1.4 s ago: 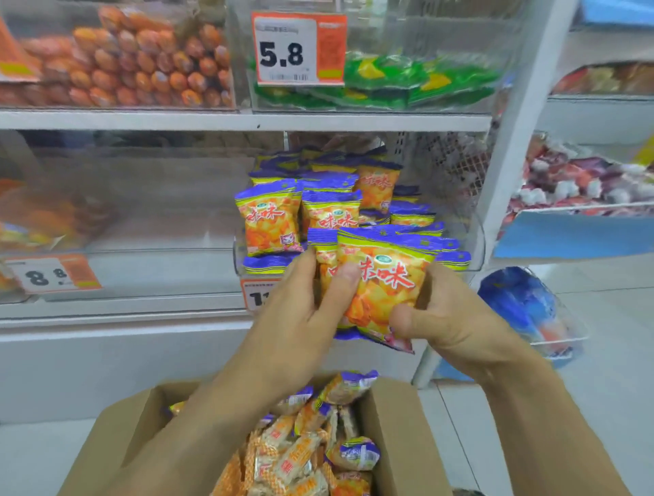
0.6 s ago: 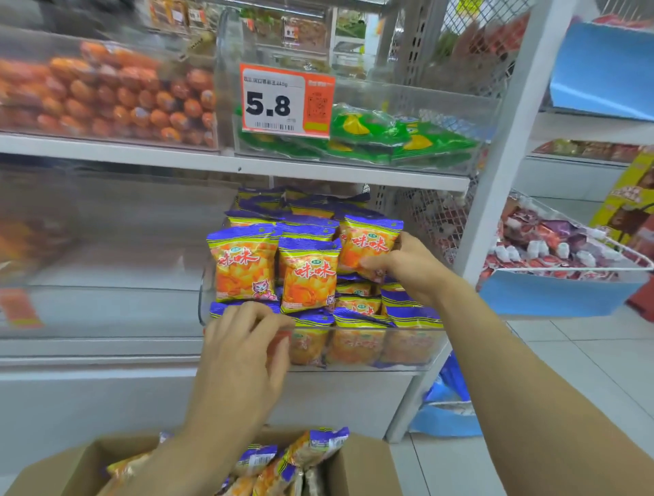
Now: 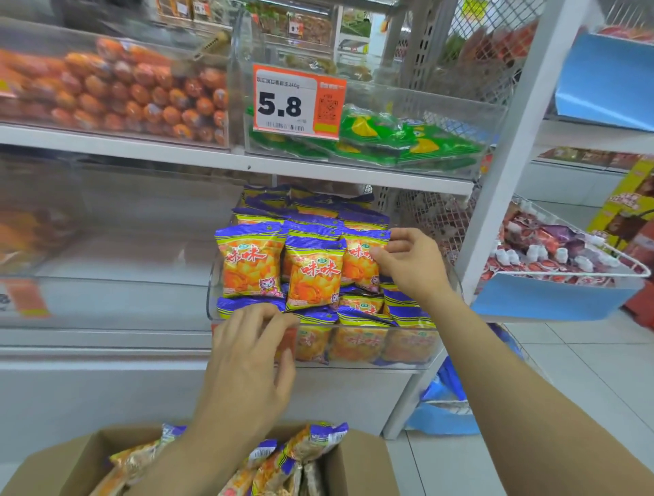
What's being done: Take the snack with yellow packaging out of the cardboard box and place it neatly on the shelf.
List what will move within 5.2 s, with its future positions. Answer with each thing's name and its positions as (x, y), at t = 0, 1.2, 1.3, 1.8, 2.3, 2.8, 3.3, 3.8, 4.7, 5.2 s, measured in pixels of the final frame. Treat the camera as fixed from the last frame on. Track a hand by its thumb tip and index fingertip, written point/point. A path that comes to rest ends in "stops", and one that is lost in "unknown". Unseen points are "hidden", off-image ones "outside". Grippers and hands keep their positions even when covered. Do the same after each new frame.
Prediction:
yellow snack packets with blue edges: hidden outside outside outside (264, 446) (274, 437) (367, 355) (375, 266) (368, 281) (364, 279)
left hand: (286, 352)/(296, 324) outside outside outside outside/(267, 477) (263, 428)/(270, 426) (354, 345)/(347, 322) (321, 335)/(324, 323) (315, 333)/(322, 322) (314, 340)/(324, 324)
right hand: (369, 249)/(386, 238) outside outside outside/(303, 478) (267, 452)/(266, 435) (271, 471)/(295, 393) (360, 371)/(367, 324) (381, 276)/(388, 252) (371, 287)/(393, 256) (366, 283)/(384, 254)

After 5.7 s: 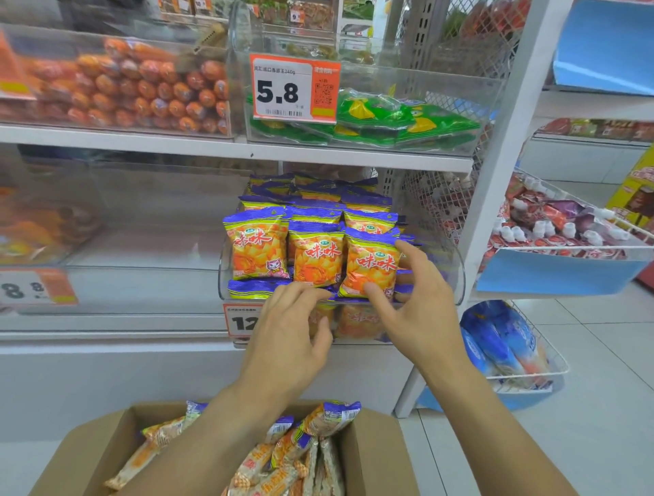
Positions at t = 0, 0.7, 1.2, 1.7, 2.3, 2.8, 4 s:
yellow snack packet with blue edges: (193, 413) (193, 413) (194, 429) (188, 444) (200, 486) (195, 421) (448, 214)
yellow snack packet with blue edges: (331, 418) (331, 418) (331, 418) (319, 472) (239, 442) (234, 416) (452, 246)
left hand: (325, 318)/(330, 295) (252, 451)/(252, 424) (221, 448)/(186, 415) (218, 468)/(191, 426) (226, 448)/(227, 451) (243, 467)/(187, 357) (384, 322)/(377, 301)
right hand: (366, 282)/(395, 239) (312, 434)/(310, 419) (295, 459)/(295, 438) (281, 477)/(299, 487) (234, 438)/(257, 431) (231, 451)/(248, 408) (440, 253)/(452, 222)

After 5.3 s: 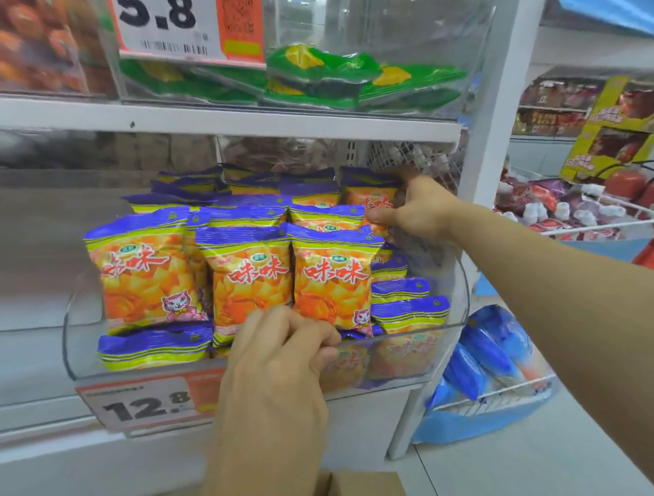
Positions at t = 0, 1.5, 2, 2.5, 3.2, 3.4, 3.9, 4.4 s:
yellow snack packet with blue edges: (368, 196) (354, 172) hidden hidden hidden hidden hidden hidden
left hand: (332, 335)/(335, 336) (318, 438)/(336, 400) outside outside outside outside outside outside
right hand: (367, 217)/(377, 176) (423, 256)/(432, 214) outside outside outside outside outside outside

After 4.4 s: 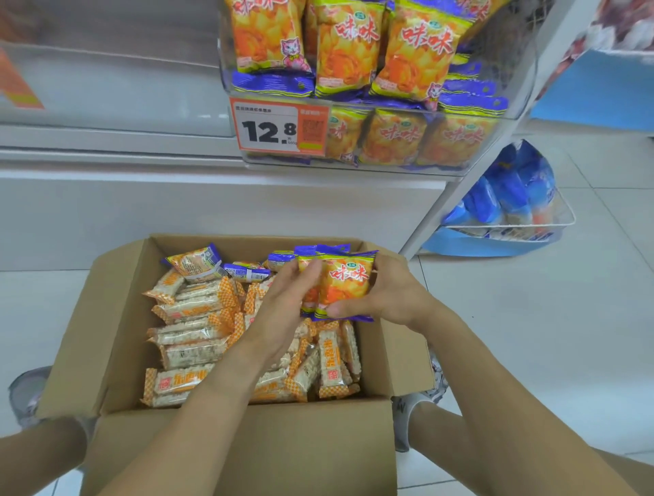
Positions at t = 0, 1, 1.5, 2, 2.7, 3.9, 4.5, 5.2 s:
yellow snack packet with blue edges: (345, 284) (566, 7) (508, 0) (494, 1) outside (468, 2) outside outside
yellow snack packet with blue edges: (312, 281) outside outside outside hidden hidden hidden hidden
left hand: (326, 265)/(328, 265) (414, 95)/(406, 76) (395, 125)/(398, 119) (394, 126)/(394, 132) unknown
right hand: (338, 318)/(340, 278) (539, 36)/outside (504, 28)/outside (486, 27)/outside (465, 14)/outside (482, 22)/outside (505, 70)/(521, 46) (285, 278)/(294, 247)

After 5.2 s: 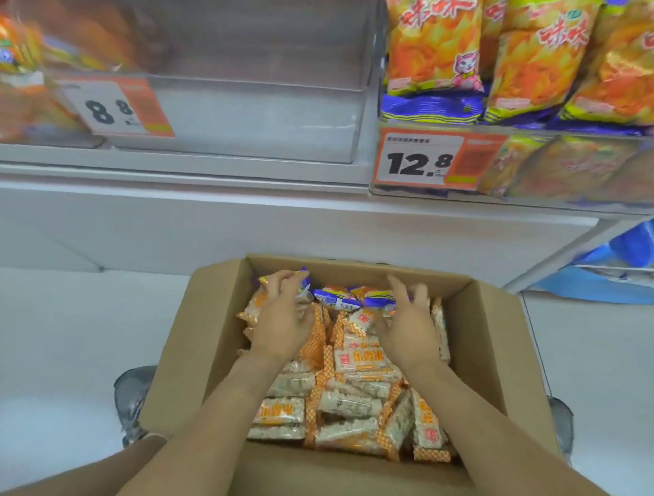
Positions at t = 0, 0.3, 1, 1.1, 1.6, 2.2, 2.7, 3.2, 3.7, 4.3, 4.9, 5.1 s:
yellow snack packet with blue edges: (337, 299) (338, 303) (360, 315) (367, 309) (422, 294) outside outside outside outside outside hidden hidden
yellow snack packet with blue edges: (376, 298) (374, 308) (386, 300) (402, 298) (452, 273) outside outside outside outside outside outside outside
left hand: (310, 306)/(307, 272) (327, 317)/(327, 295) (356, 335)/(352, 333) (366, 329)/(366, 327) (437, 320)/(405, 297) outside (650, 133)/outside (649, 140)/outside (645, 142)/outside (624, 116)/outside (431, 240)/(440, 237) (315, 315)/(312, 301)
right hand: (378, 316)/(389, 281) (364, 331)/(387, 310) (390, 329)/(394, 314) (419, 312)/(406, 306) (464, 286)/(443, 279) outside outside outside outside outside (509, 212)/(504, 211) (386, 301)/(380, 287)

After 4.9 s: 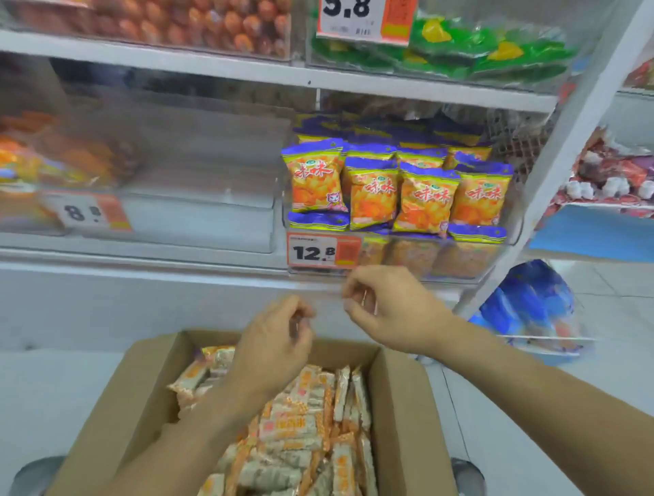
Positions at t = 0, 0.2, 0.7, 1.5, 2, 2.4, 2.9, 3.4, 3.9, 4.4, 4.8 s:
yellow snack packet with blue edges: (219, 358) (219, 358) (207, 374) (316, 362) (498, 195) (474, 219) (472, 215) (480, 213) stops
left hand: (306, 320)/(313, 318) (226, 393)/(225, 380) (205, 391)/(202, 365) (317, 357)/(320, 327) (413, 257)/(416, 215) (403, 263)/(421, 216) (390, 269)/(410, 212) (389, 273)/(412, 220) (357, 253)/(364, 244) (355, 251)/(364, 240) (323, 263)/(325, 235)
right hand: (350, 300)/(346, 299) (284, 374)/(281, 362) (203, 385)/(218, 367) (324, 376)/(325, 336) (495, 207)/(506, 170) (470, 229)/(463, 196) (464, 235)/(461, 203) (450, 252)/(461, 212) (425, 277)/(439, 234) (423, 269)/(430, 251) (423, 260)/(423, 244)

